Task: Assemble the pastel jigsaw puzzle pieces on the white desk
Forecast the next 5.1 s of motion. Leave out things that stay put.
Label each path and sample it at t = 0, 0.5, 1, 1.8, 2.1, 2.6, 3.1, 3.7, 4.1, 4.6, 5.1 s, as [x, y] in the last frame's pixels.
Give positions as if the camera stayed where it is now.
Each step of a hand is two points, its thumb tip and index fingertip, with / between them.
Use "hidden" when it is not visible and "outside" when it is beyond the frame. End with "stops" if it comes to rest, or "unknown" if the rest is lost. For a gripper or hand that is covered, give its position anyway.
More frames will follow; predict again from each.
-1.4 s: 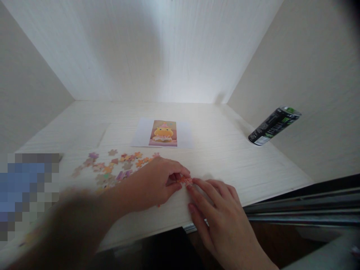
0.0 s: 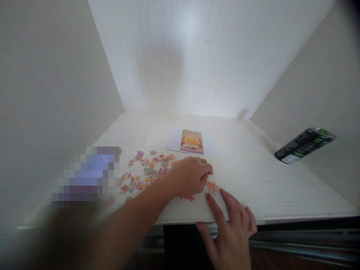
left hand: [208, 175]/[212, 177] [212, 182]/[213, 186] [212, 181]/[214, 184] [214, 182]/[215, 185] [216, 183]/[217, 186] [217, 185]/[216, 185] [217, 185]/[216, 186] [217, 184]/[216, 186] [217, 185]/[216, 186] [217, 185]/[215, 185] [216, 180]/[212, 183]

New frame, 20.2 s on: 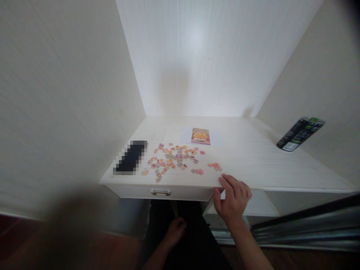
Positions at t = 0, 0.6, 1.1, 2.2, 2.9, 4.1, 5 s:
pale pink jigsaw piece: hidden hidden hidden [169, 143] [168, 144] [213, 163] [214, 165]
left hand: [187, 221]/[187, 226] [187, 223]/[186, 226] [189, 226]/[188, 228] [175, 200]/[174, 202] [172, 154]/[167, 148] [214, 166]/[210, 163] [215, 168]/[214, 167]
right hand: [217, 187]/[220, 180] [180, 154]/[179, 153] [171, 146]/[166, 147] [172, 142]/[168, 144] [173, 143]/[169, 142] [215, 166]/[217, 159] [215, 166]/[216, 159]

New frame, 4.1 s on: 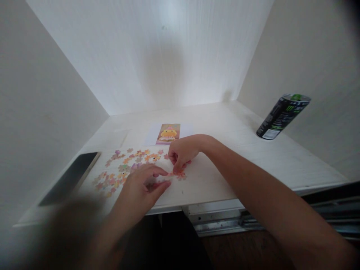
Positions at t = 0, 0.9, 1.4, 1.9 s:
left hand: [170, 181]/[168, 176] [173, 183]/[174, 180] [173, 187]/[176, 182] [172, 187]/[177, 184]

